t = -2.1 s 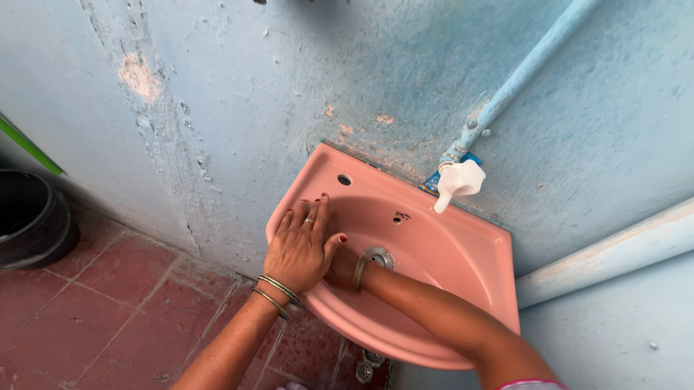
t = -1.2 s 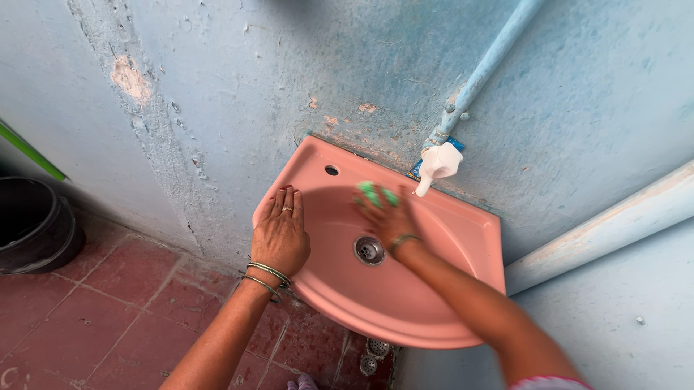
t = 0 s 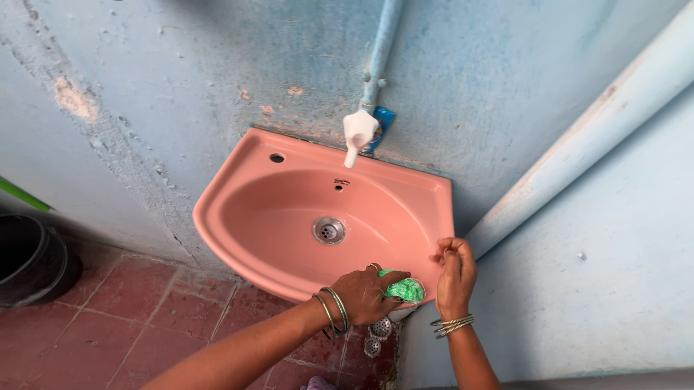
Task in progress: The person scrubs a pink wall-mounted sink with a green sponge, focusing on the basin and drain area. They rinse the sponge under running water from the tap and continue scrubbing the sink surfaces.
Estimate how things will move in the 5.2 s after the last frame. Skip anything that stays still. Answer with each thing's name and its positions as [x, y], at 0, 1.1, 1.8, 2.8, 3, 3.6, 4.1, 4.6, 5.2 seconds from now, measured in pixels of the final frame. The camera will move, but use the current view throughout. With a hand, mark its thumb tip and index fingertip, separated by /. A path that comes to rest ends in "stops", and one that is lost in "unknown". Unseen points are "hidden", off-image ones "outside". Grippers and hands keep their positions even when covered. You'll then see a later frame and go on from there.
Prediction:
green mesh scrubber: [401, 288] [363, 228] [256, 207] [279, 214] [302, 206] [315, 196] [274, 172] [392, 226] [382, 197]
left hand: [406, 307]/[406, 267] [376, 261]/[382, 227] [259, 243]/[284, 220] [274, 242]/[295, 219] [279, 230]/[309, 213] [292, 218]/[315, 212] [260, 206]/[279, 197] [376, 249]/[402, 245] [380, 229]/[395, 202]
right hand: [450, 249]/[440, 242] [425, 247]/[425, 231] [410, 248]/[415, 234] [406, 252]/[411, 236] [406, 252]/[411, 237] [403, 254]/[407, 243] [405, 251]/[407, 243] [414, 249]/[413, 239] [430, 254]/[434, 236]

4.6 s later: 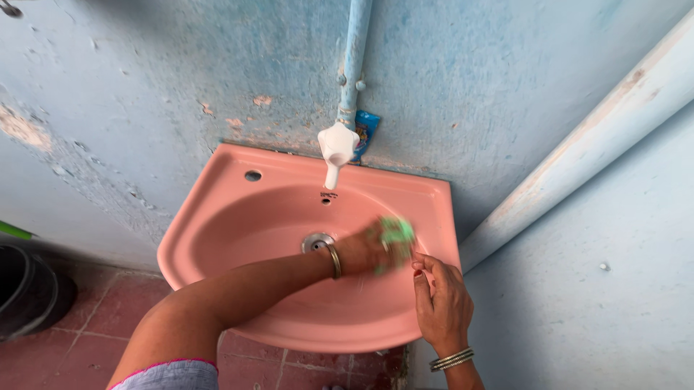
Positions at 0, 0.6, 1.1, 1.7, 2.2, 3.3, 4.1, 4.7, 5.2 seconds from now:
green mesh scrubber: [393, 238] [379, 208] [415, 274] [368, 253] [294, 292] [320, 308] [439, 332] [440, 194] [452, 265]
left hand: [377, 264]/[405, 258] [380, 243]/[394, 212] [420, 296]/[425, 265] [372, 279]/[380, 246] [296, 304]/[282, 288] [329, 331]/[338, 305] [346, 362]/[333, 329] [359, 337]/[359, 332] [361, 330]/[362, 324]
right hand: [419, 272]/[418, 260] [438, 276]/[441, 254] [445, 277]/[444, 249] [432, 271]/[433, 252] [419, 275]/[414, 264] [379, 319]/[370, 300] [431, 338]/[443, 318] [425, 192]/[441, 202] [441, 264]/[449, 253]

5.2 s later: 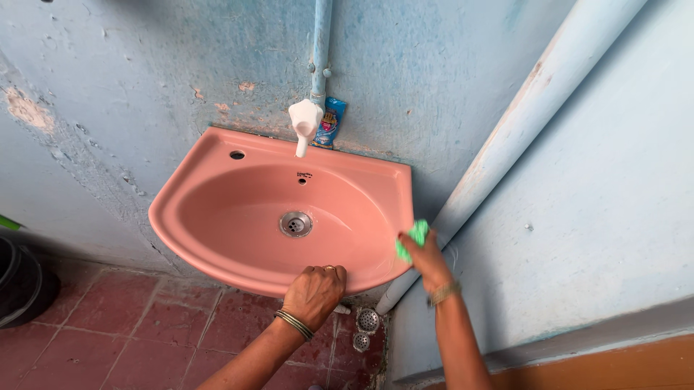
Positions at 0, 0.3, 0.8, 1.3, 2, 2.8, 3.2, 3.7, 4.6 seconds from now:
green mesh scrubber: [412, 239] [410, 178] [417, 201] [383, 296] [311, 297] [267, 276] [167, 224] [179, 219] [205, 190]
left hand: [327, 284]/[328, 279] [328, 280]/[328, 277] [340, 286]/[342, 267] [229, 278]/[234, 263] [207, 319]/[228, 300] [279, 281]/[265, 277] [186, 215]/[158, 213] [204, 218]/[158, 207] [209, 188]/[193, 188]
right hand: [401, 236]/[411, 231] [400, 179]/[422, 177] [406, 198]/[407, 202] [369, 285]/[401, 308] [310, 281]/[309, 286] [356, 267]/[348, 273] [311, 247]/[309, 246] [323, 250]/[318, 252] [330, 256]/[328, 254]

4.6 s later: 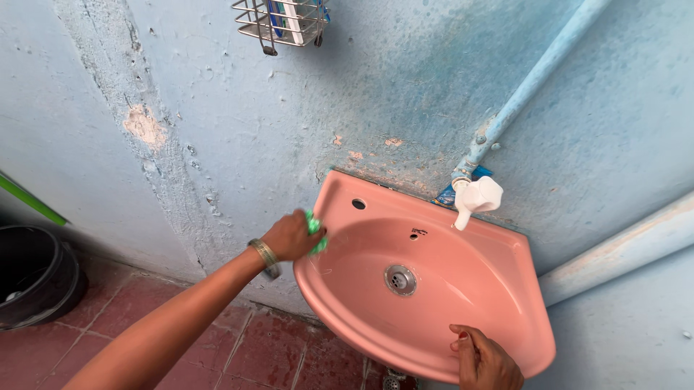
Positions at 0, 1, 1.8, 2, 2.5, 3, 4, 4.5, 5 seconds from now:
green mesh scrubber: [314, 232] [334, 181] [308, 257] [317, 228] [321, 193] [304, 244] [299, 258] [362, 350] [416, 367]
left hand: [323, 232]/[299, 227] [335, 189]/[323, 170] [319, 260]/[299, 243] [328, 226]/[308, 212] [332, 194]/[312, 178] [319, 242]/[294, 233] [318, 259]/[288, 255] [394, 372]/[355, 343] [375, 351]/[386, 315]
right hand: [466, 335]/[456, 330] [466, 337]/[458, 329] [476, 338]/[465, 334] [477, 337]/[466, 332] [471, 341]/[464, 333] [471, 342]/[464, 337] [472, 340]/[465, 337] [465, 351]/[457, 333] [420, 385]/[423, 349]

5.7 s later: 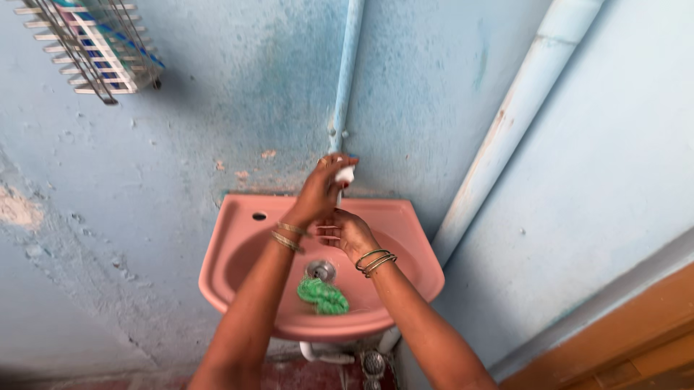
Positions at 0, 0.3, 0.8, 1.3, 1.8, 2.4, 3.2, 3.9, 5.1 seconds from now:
left hand: [338, 182]/[357, 160] [356, 181]/[358, 160] [361, 183]/[353, 165] [328, 219]/[330, 222] [353, 214]/[347, 219] [357, 217]/[356, 210] [330, 229]/[329, 232] [249, 214]/[243, 213] [233, 282]/[200, 284]
right hand: [331, 217]/[322, 224] [335, 212]/[333, 212] [330, 216]/[331, 218] [367, 200]/[366, 202] [400, 217]/[419, 205] [426, 287]/[419, 286] [341, 225]/[334, 221] [328, 204]/[320, 203] [315, 202]/[310, 206]

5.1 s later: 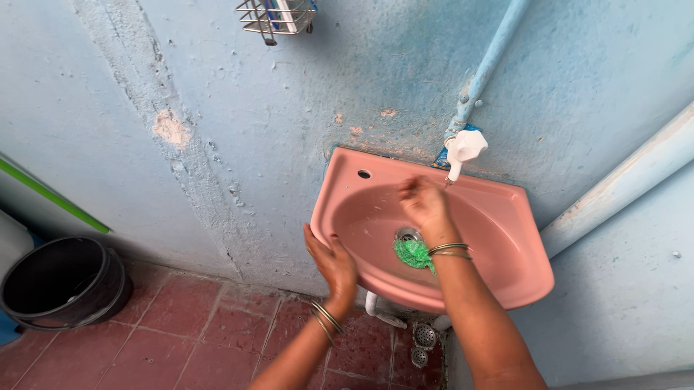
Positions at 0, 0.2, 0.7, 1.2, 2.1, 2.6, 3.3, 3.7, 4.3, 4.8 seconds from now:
left hand: [334, 234]/[304, 227] [377, 265]/[333, 264] [386, 264]/[351, 264] [367, 263]/[345, 269] [489, 302]/[492, 302] [510, 302]/[522, 300] [320, 256]/[345, 237] [351, 279]/[363, 258] [330, 246]/[340, 239] [337, 266]/[351, 253]
right hand: [421, 173]/[416, 176] [449, 182]/[448, 180] [447, 188]/[447, 185] [412, 225]/[404, 233] [439, 183]/[440, 186] [433, 180]/[429, 184] [447, 268]/[424, 277] [438, 172]/[441, 175] [449, 178]/[448, 183] [414, 197]/[405, 202]

